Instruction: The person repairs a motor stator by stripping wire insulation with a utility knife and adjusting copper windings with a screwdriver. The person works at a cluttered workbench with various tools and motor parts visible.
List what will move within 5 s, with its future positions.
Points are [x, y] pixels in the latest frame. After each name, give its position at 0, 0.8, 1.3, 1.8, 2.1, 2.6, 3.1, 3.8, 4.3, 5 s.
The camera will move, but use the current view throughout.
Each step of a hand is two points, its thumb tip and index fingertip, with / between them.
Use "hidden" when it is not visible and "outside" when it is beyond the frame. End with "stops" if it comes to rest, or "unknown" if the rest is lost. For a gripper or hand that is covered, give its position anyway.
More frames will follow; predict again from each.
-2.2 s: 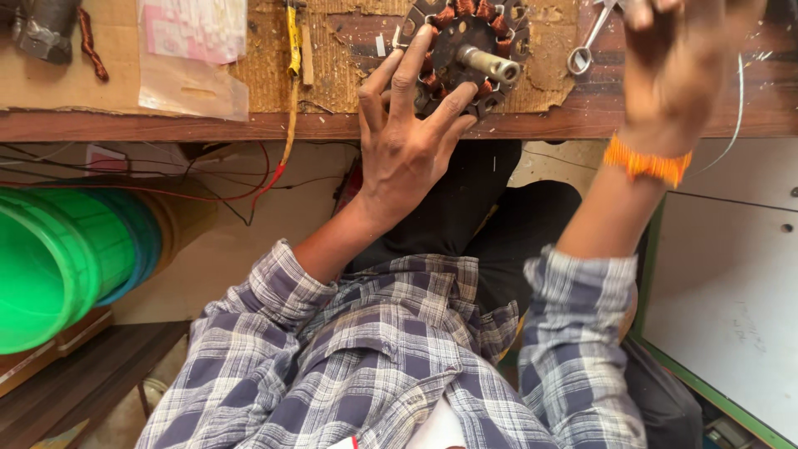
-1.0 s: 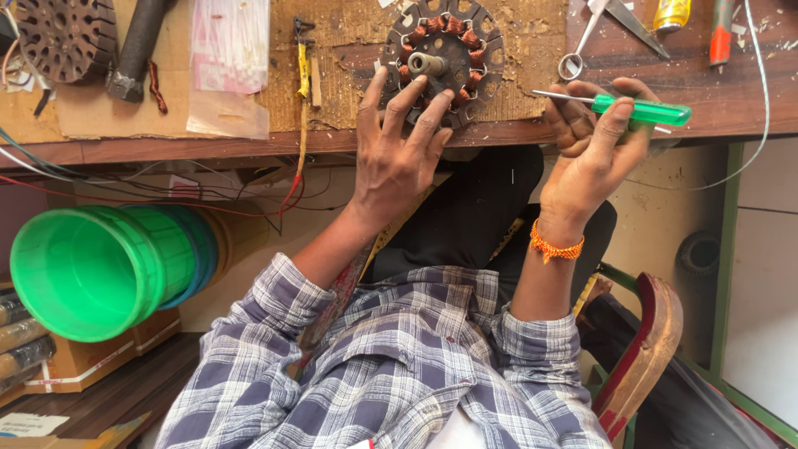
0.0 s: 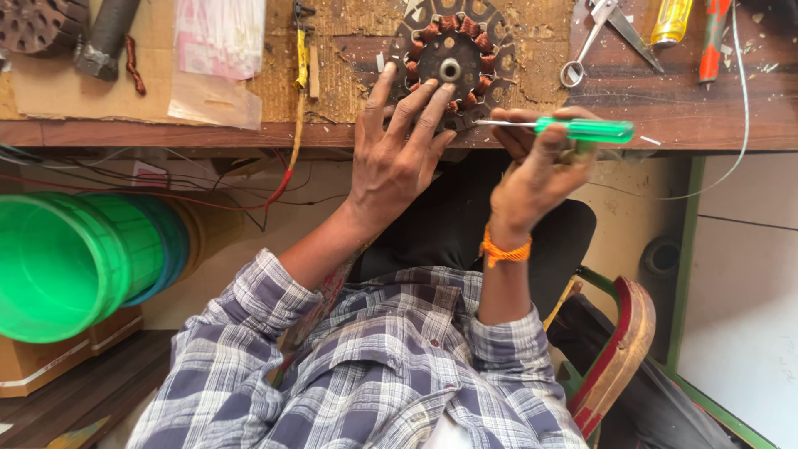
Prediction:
green-handled screwdriver: [557, 127] [533, 136] [523, 142] [513, 130] [489, 105] [608, 91] [590, 43] outside stops
left hand: [448, 135]/[448, 94] [458, 135]/[455, 96] [464, 134]/[456, 97] [463, 132]/[455, 98] [464, 128]/[456, 94] [455, 132]/[451, 95] [435, 127]/[434, 97] [429, 138]/[433, 95] [467, 116]/[472, 53] [435, 71]/[431, 69]
right hand: [562, 126]/[566, 107] [531, 140]/[546, 122] [510, 140]/[535, 126] [481, 116]/[510, 108] [458, 95]/[484, 82] [582, 78]/[591, 84] [543, 88]/[548, 46] [532, 68]/[537, 56] [517, 67]/[515, 63] [483, 50]/[491, 28]

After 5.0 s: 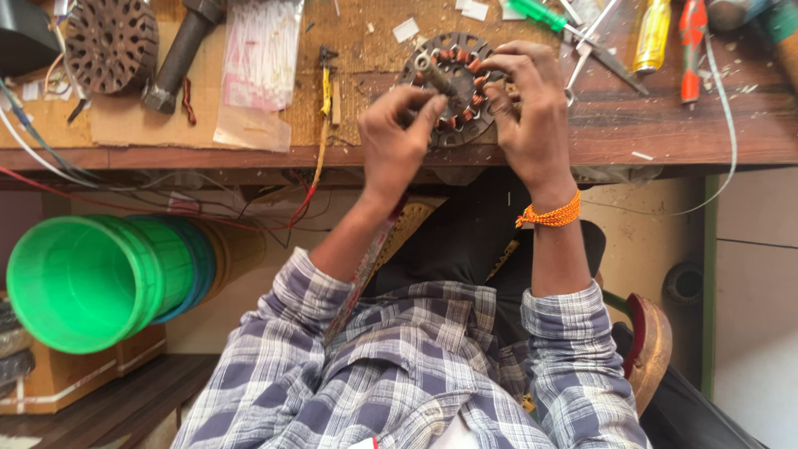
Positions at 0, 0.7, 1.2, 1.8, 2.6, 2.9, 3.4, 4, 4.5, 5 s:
motor stator with copper windings and shaft: [456, 89] [459, 81] [457, 89] [455, 99] [428, 69] [434, 104] [410, 108] [414, 118] [417, 127] [427, 132]
left hand: [440, 99]/[437, 98] [474, 108]/[471, 108] [492, 104]/[487, 97] [444, 88]/[463, 82] [392, 85]/[402, 100] [404, 103]/[416, 110] [423, 85]/[444, 74] [400, 104]/[427, 87] [396, 118]/[425, 95] [394, 117]/[432, 88]
right hand: [481, 80]/[488, 62] [505, 84]/[500, 77] [506, 97]/[517, 67] [530, 92]/[527, 84] [529, 92]/[528, 83] [522, 93]/[521, 81] [524, 91]/[522, 84] [532, 90]/[528, 79] stops

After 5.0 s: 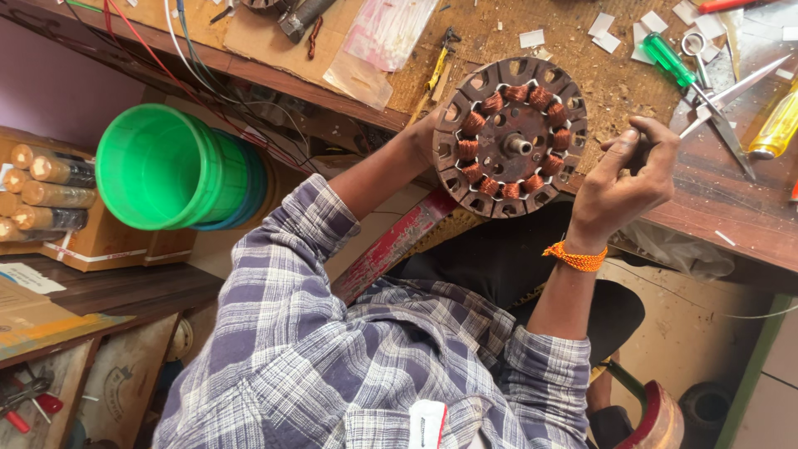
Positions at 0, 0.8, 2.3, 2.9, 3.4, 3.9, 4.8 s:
motor stator with copper windings and shaft: [511, 138] [505, 138] [590, 118] [583, 122] [577, 117] [573, 122] [573, 122]
left hand: [486, 113]/[532, 99] [483, 130]/[525, 84] [546, 100]/[557, 71] [557, 134]/[533, 130] [547, 132]/[527, 132] [514, 130]/[507, 138] [491, 267]/[472, 253]
right hand: [636, 135]/[635, 122] [634, 132]/[633, 118] [520, 164]/[660, 89] [546, 190]/[664, 103] outside outside [493, 251]/[506, 248]

